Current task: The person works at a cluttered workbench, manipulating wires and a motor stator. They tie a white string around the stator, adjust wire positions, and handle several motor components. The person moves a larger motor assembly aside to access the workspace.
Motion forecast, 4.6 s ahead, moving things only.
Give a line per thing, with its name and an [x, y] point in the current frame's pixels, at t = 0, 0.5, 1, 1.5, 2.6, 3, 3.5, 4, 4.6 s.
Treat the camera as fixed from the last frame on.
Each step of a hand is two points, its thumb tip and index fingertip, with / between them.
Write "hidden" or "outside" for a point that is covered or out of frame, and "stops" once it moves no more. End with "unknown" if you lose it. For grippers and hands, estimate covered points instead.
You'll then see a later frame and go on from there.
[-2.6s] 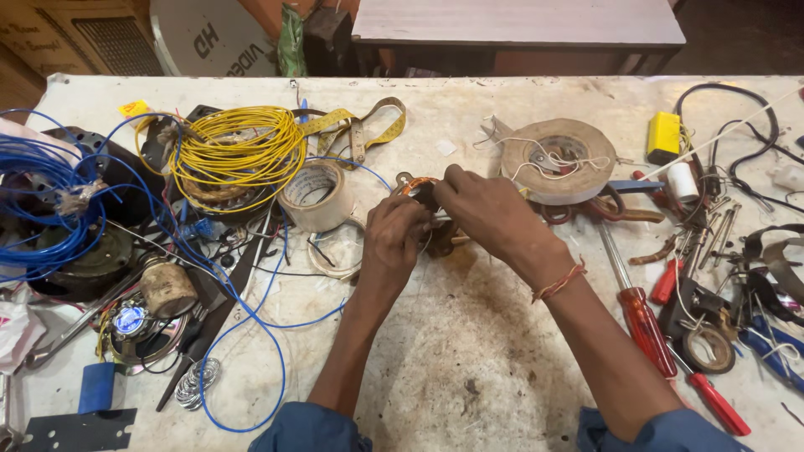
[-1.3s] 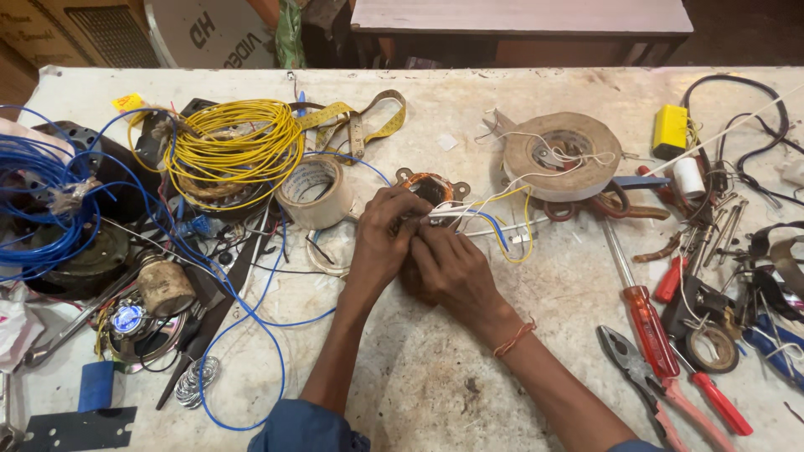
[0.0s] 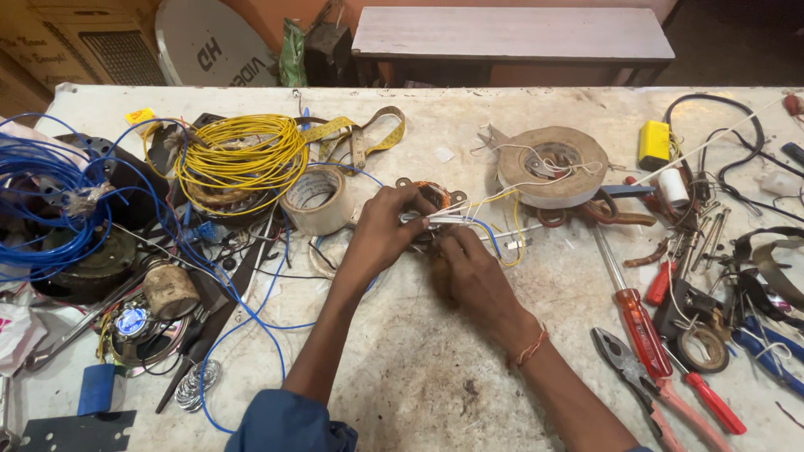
motor stator with copper windings and lead wires: [430, 213] [398, 293] [422, 191] [422, 261] [406, 225] [336, 92] [354, 109] [352, 151] [350, 168]
white string: [435, 229] [405, 313] [427, 210] [426, 280] [422, 225] [327, 114] [353, 133] [352, 173] [352, 186]
left hand: [416, 232]/[418, 219] [397, 283]/[402, 276] [402, 211]/[420, 190] [415, 272]/[422, 261] [403, 241]/[405, 233] [340, 115]/[336, 87] [356, 126]/[353, 118] [355, 159]/[354, 152] [356, 177]/[355, 169]
right hand: [437, 273]/[428, 255] [423, 327]/[413, 303] [425, 232]/[428, 227] [431, 293]/[424, 281] [434, 219]/[435, 213] [308, 126]/[310, 125] [349, 167]/[349, 166] [356, 150]/[357, 144] [360, 164]/[361, 161]

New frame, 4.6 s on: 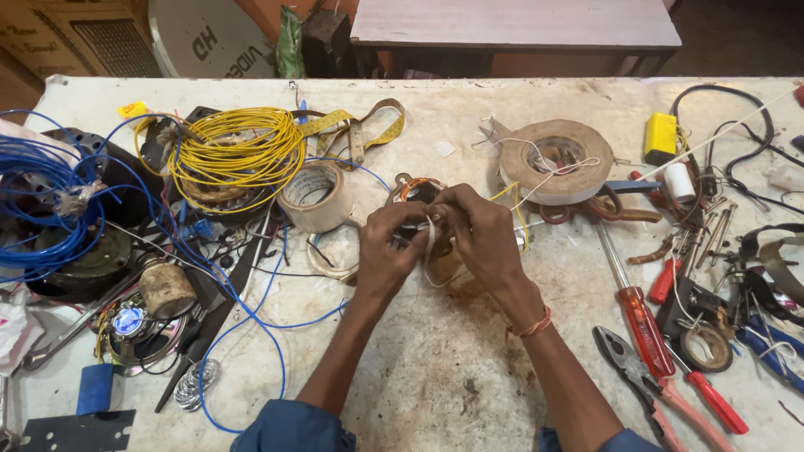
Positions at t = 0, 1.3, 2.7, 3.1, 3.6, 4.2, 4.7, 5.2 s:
motor stator with copper windings and lead wires: [425, 208] [481, 100] [501, 67] [507, 77] [509, 67] [507, 59] [496, 64] [494, 82]
white string: [430, 241] [475, 113] [505, 70] [511, 81] [505, 74] [500, 73] [489, 75] [494, 96]
left hand: [436, 224]/[434, 210] [464, 79]/[460, 94] [490, 100]/[493, 76] [491, 102]/[497, 75] [492, 60]/[495, 77] [496, 76]/[483, 49] [491, 87]/[493, 60] [480, 113]/[481, 89]
right hand: [445, 203]/[447, 197] [497, 98]/[495, 90] [529, 58]/[531, 44] [530, 69]/[539, 61] [528, 80]/[534, 62] [525, 63]/[531, 53] [521, 68]/[523, 55] [523, 85]/[525, 71]

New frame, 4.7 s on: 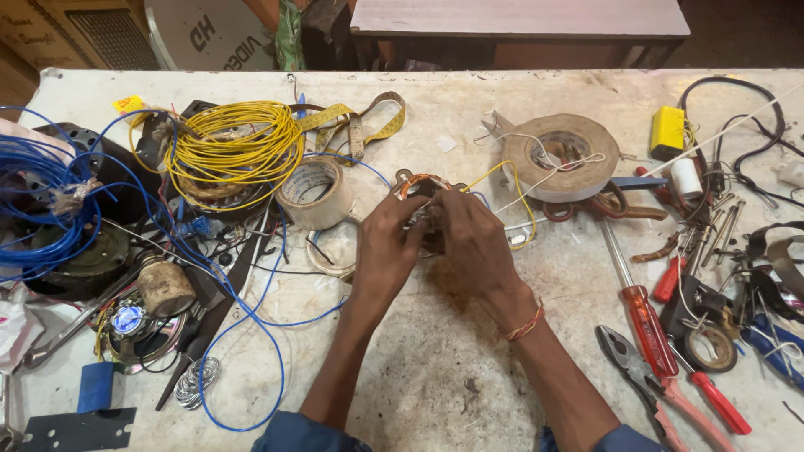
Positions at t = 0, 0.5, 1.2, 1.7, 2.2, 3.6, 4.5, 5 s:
motor stator with copper windings and lead wires: [425, 206] [422, 223] [415, 228] [409, 220] [403, 232] [398, 228] [418, 216] [412, 226]
white string: [420, 213] [423, 229] [413, 237] [407, 219] [402, 221] [401, 234] [417, 227] [414, 234]
left hand: [423, 220]/[424, 199] [416, 236]/[417, 217] [406, 242]/[416, 224] [404, 230]/[402, 218] [395, 221]/[411, 222] [396, 232]/[406, 233] [419, 229]/[409, 213] [408, 241]/[408, 221]
right hand: [442, 212]/[442, 205] [441, 228]/[441, 221] [426, 241]/[422, 231] [418, 206]/[419, 199] [413, 217]/[416, 209] [409, 241]/[408, 227] [441, 226]/[441, 213] [438, 238]/[445, 231]

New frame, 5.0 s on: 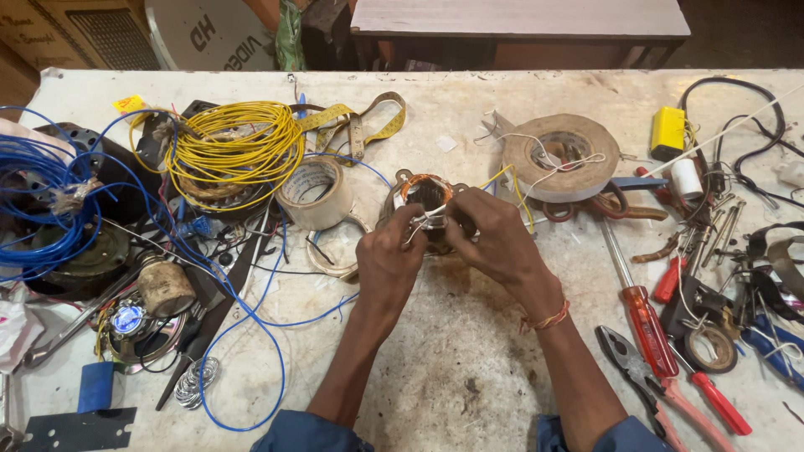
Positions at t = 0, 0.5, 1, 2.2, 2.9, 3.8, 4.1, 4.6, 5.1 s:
motor stator with copper windings and lead wires: [426, 207] [426, 212] [413, 198] [421, 196] stops
left hand: [419, 226]/[418, 206] [421, 236]/[430, 215] [418, 231]/[424, 210] [414, 252]/[411, 221] [416, 254]/[416, 237] [422, 215]/[420, 200] [424, 205]/[426, 213] [423, 204]/[418, 211] [423, 201]/[421, 203]
right hand: [449, 222]/[456, 215] [450, 227]/[457, 223] [436, 199]/[445, 199] [398, 193]/[411, 198] [404, 169]/[415, 184] [424, 187]/[434, 181] [433, 198]/[441, 193] [432, 208]/[431, 185] [429, 215]/[432, 202]

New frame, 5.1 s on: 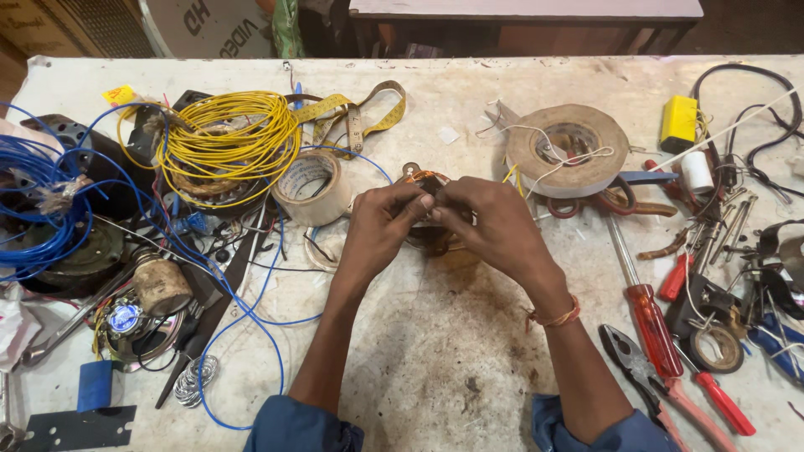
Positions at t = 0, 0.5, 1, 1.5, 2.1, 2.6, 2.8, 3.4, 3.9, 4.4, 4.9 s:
white string: [432, 208] [431, 210] [432, 221] [434, 203] [433, 206] [436, 202] [434, 205] [428, 211] [427, 207] [435, 226] [537, 187]
left hand: [430, 199]/[428, 200] [424, 201]/[428, 223] [423, 222]/[426, 222] [427, 209]/[420, 204] [426, 206]/[424, 198] [424, 201]/[426, 190] [424, 206]/[428, 191] [413, 195]/[405, 190] [431, 191]/[406, 196] [421, 195]/[407, 217] [462, 317]/[477, 307]
right hand: [436, 213]/[439, 199] [439, 204]/[445, 203] [442, 230]/[452, 222] [446, 202]/[437, 188] [443, 208]/[439, 197] [450, 191]/[449, 183] [448, 204]/[445, 195] [448, 214]/[444, 212] [437, 208]/[437, 227] [483, 197]/[472, 204] [569, 163]/[577, 167]

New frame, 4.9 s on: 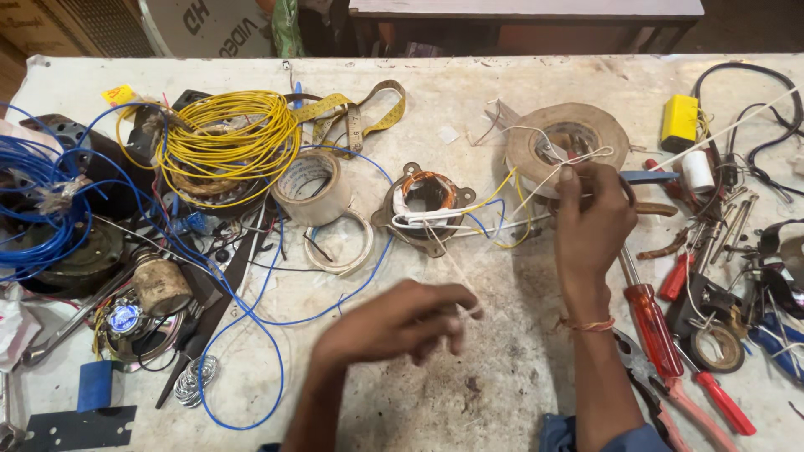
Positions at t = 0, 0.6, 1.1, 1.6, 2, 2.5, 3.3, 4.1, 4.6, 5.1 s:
white string: [534, 195] [552, 264] [441, 271] [475, 277] [463, 279] [429, 315] stops
left hand: [458, 327]/[473, 316] [420, 304]/[435, 303] [411, 266]/[436, 274] [460, 342]/[466, 335] [439, 315]/[435, 302] [416, 228]/[429, 207] [405, 231]/[425, 205] [414, 226]/[427, 207] [426, 226]/[426, 215] [415, 238]/[425, 212]
right hand: [566, 171]/[575, 174] [714, 145]/[721, 140] [455, 330]/[441, 336] [487, 225]/[455, 219] [544, 184]/[518, 197] [453, 237]/[444, 203] [461, 236]/[459, 229] [451, 221]/[453, 206] [448, 247]/[455, 228] [426, 245]/[426, 236]

